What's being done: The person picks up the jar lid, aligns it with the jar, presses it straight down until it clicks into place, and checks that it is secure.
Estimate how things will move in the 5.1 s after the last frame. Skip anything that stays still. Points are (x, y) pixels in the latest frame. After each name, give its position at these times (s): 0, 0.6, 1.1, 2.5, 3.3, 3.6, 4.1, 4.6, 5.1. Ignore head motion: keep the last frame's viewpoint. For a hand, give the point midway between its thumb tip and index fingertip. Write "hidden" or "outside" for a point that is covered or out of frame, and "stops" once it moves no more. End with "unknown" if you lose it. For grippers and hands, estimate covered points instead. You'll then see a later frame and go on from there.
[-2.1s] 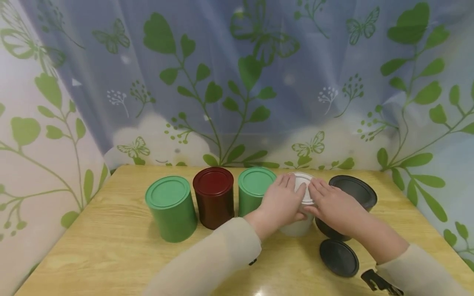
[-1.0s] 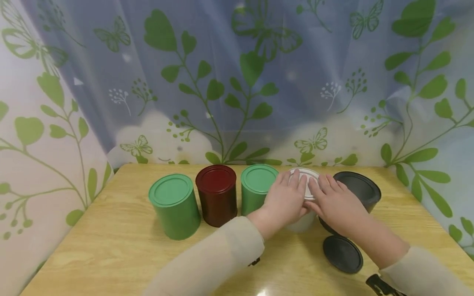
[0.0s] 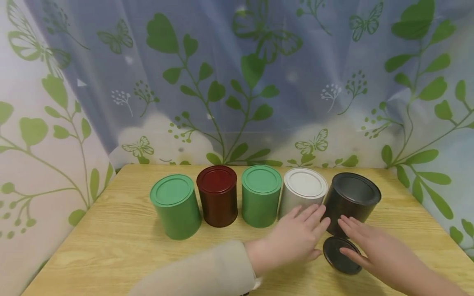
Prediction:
black round jar lid: (342, 255) (344, 256) (341, 257) (346, 243) (356, 202) (356, 194) (357, 188) stops
left hand: (320, 231) (331, 253) (333, 255) (337, 243) (350, 211) (352, 202) (354, 191) stops
right hand: (334, 233) (341, 252) (335, 258) (342, 244) (354, 208) (355, 200) (354, 191) stops

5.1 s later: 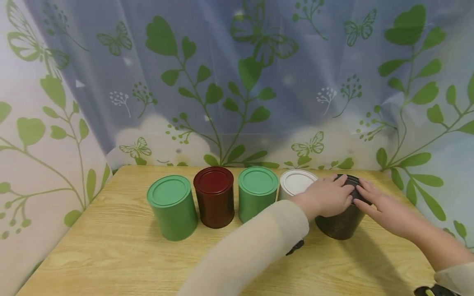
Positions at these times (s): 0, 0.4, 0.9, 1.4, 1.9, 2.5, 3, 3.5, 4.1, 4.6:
left hand: (349, 191) (348, 190) (350, 190) (349, 191) (343, 200) (347, 200) (347, 201) (341, 197) stops
right hand: (349, 190) (349, 190) (347, 191) (346, 190) (343, 195) (344, 196) (344, 198) (345, 198) (348, 206) (346, 200)

